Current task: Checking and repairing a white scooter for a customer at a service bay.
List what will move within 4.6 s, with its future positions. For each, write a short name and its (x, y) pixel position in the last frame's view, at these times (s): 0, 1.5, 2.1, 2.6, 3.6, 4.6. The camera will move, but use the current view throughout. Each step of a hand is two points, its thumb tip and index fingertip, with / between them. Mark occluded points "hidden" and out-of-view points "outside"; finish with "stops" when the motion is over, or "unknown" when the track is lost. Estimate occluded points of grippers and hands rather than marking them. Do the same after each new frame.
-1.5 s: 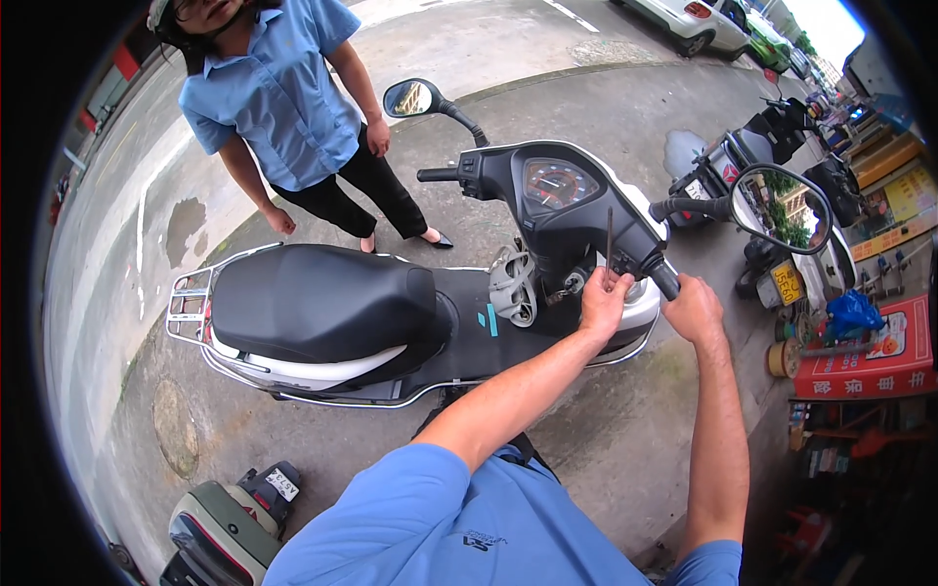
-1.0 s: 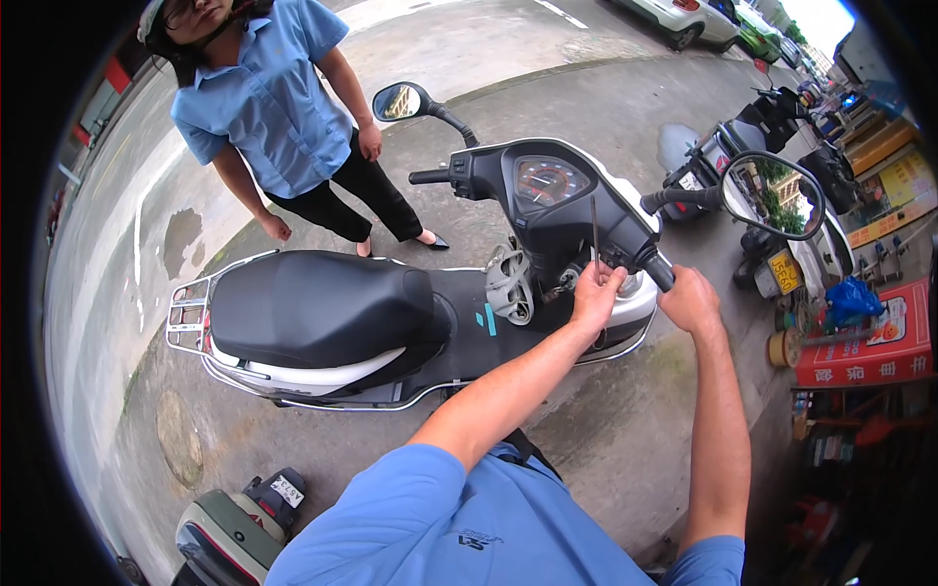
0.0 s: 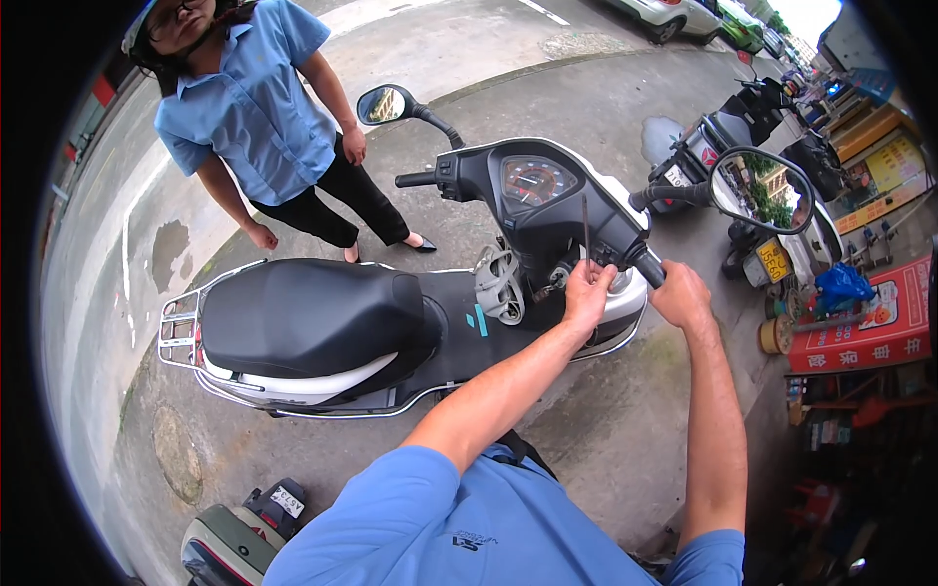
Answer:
long screwdriver with black and yellow handle: (589, 261) (418, 221) (406, 194) (409, 195) (409, 194) (420, 192)
left hand: (614, 266)/(605, 275) (402, 189)/(422, 201) (410, 169)/(427, 175) (413, 170)/(422, 173) (415, 171)/(424, 171) (426, 170)/(432, 174)

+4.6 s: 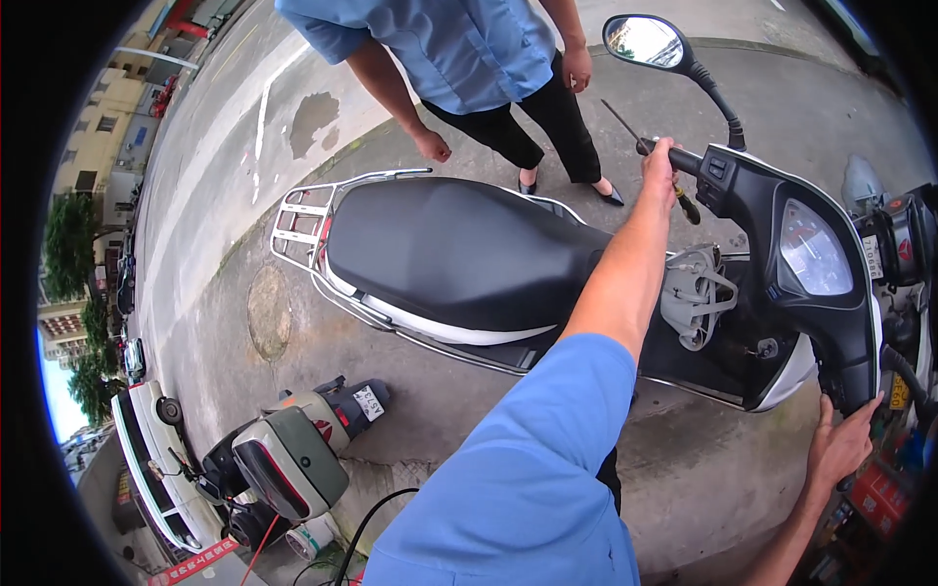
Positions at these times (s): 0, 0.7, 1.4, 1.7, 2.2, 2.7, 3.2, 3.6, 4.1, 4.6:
long screwdriver with black and yellow handle: (654, 161) (655, 163) (654, 163) (654, 162) (640, 160) (644, 176) (652, 305) (717, 359) (728, 337) (723, 324)
scooter ignition key: (762, 349) (762, 349) (762, 349) (762, 349) (762, 349) (762, 349) (762, 349) (762, 349) (766, 342) (746, 328)
left hand: (670, 140)/(674, 146) (671, 140)/(674, 145) (670, 140)/(673, 145) (670, 139)/(673, 144) (654, 132)/(663, 138) (650, 135)/(661, 153) (677, 301)/(681, 300) (736, 355)/(734, 348) (761, 340)/(745, 335) (739, 315)/(725, 328)
right hand: (836, 399)/(884, 388) (838, 400)/(883, 391) (834, 401)/(880, 394) (835, 400)/(880, 393) (821, 412)/(882, 393) (823, 409)/(878, 397) (823, 403)/(875, 396) (826, 414)/(873, 403) (626, 514)/(631, 512) (639, 508)/(639, 503)

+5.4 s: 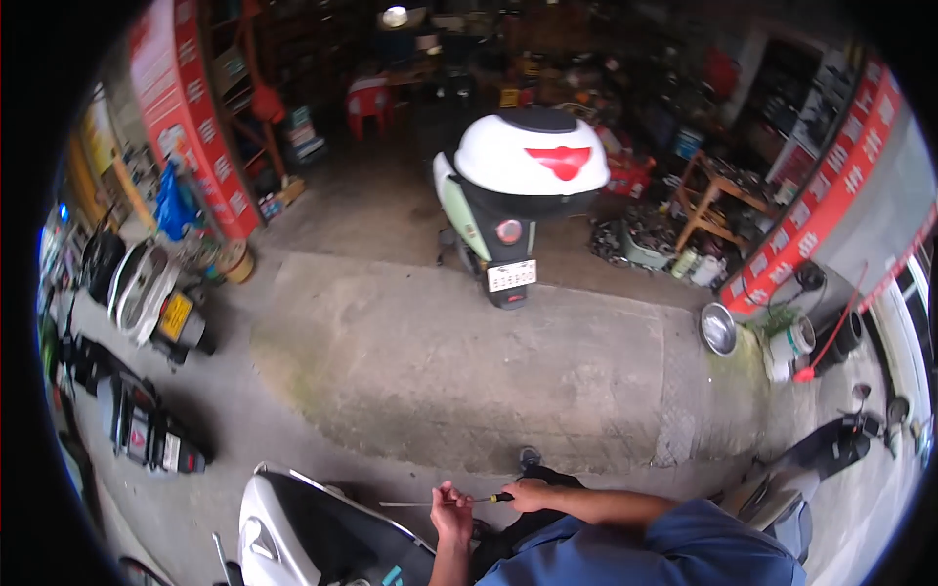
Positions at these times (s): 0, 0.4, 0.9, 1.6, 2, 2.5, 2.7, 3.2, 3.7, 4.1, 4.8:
long screwdriver with black and yellow handle: (457, 501) (597, 431) (634, 350) (655, 305) (676, 286) (702, 194) (726, 187) (737, 185) (739, 191) (739, 191) hidden
left hand: (433, 486)/(450, 483) (461, 447)/(463, 449) (512, 438)/(512, 444) (573, 376)/(567, 385) (566, 333)/(559, 341) (626, 218)/(620, 225) (638, 208)/(633, 215) (621, 205)/(617, 209) (629, 215)/(625, 221) (636, 204)/(633, 209) (647, 228)/(642, 229)
right hand: (508, 508)/(504, 496) (621, 449)/(620, 446) (574, 403)/(583, 398) (667, 315)/(672, 315) (686, 298)/(690, 305) (707, 204)/(704, 211) (715, 189)/(713, 194) (727, 183)/(725, 189) (730, 189)/(737, 198) (733, 194)/(739, 201) (702, 190)/(701, 189)

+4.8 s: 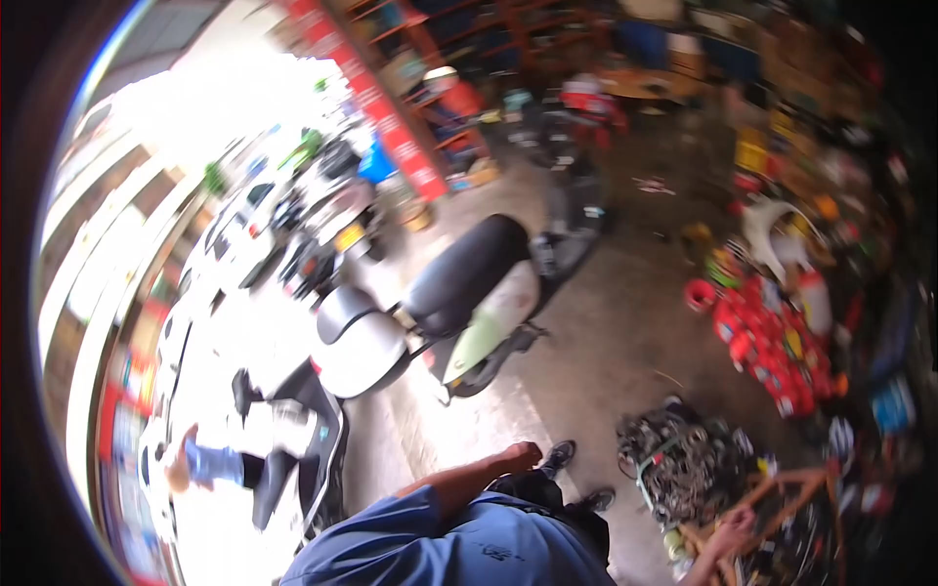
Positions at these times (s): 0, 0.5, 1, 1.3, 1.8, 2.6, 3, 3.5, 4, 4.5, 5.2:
left hand: (534, 467)/(537, 462) (482, 500)/(484, 499) (442, 514)/(448, 513) (436, 537)/(444, 537) (442, 543)/(449, 549) (373, 502)/(379, 504) (346, 462)/(351, 464) (288, 394)/(282, 400) (290, 389)/(278, 396) (304, 372)/(304, 379) (312, 322)/(314, 326)
right hand: (734, 511)/(738, 507) (598, 470)/(602, 466) (552, 422)/(555, 422) (460, 438)/(461, 440) (403, 457)/(407, 458) (400, 406)/(405, 408) (399, 384)/(402, 387) (365, 337)/(367, 338) (371, 317)/(374, 320) (356, 297)/(359, 298) (342, 295)/(343, 295)

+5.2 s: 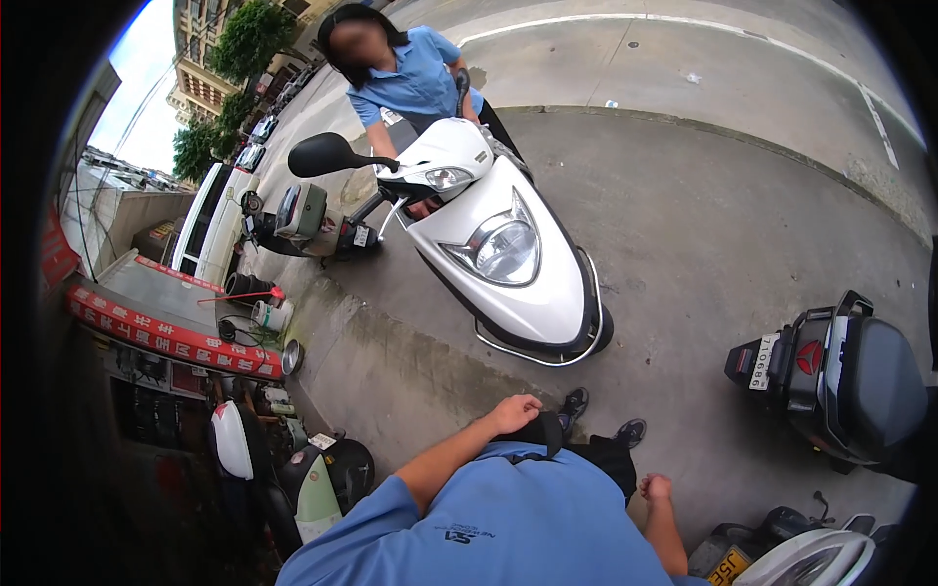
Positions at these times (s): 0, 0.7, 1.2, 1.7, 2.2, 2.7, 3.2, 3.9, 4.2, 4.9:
left hand: (535, 410)/(536, 404) (516, 408)/(519, 409) (510, 413)/(513, 414) (512, 409)/(515, 410) (516, 404)/(520, 406) (516, 412)/(518, 413) (516, 412)/(519, 413) (467, 402)/(472, 399) (447, 414)/(453, 413) (416, 427)/(420, 429)
right hand: (651, 475)/(649, 474) (661, 448)/(660, 447) (649, 423)/(647, 421) (646, 431)/(644, 434) (656, 440)/(654, 442) (653, 437)/(651, 438) (658, 444)/(655, 445) (632, 428)/(631, 429) (549, 361)/(551, 363) (463, 311)/(467, 315)

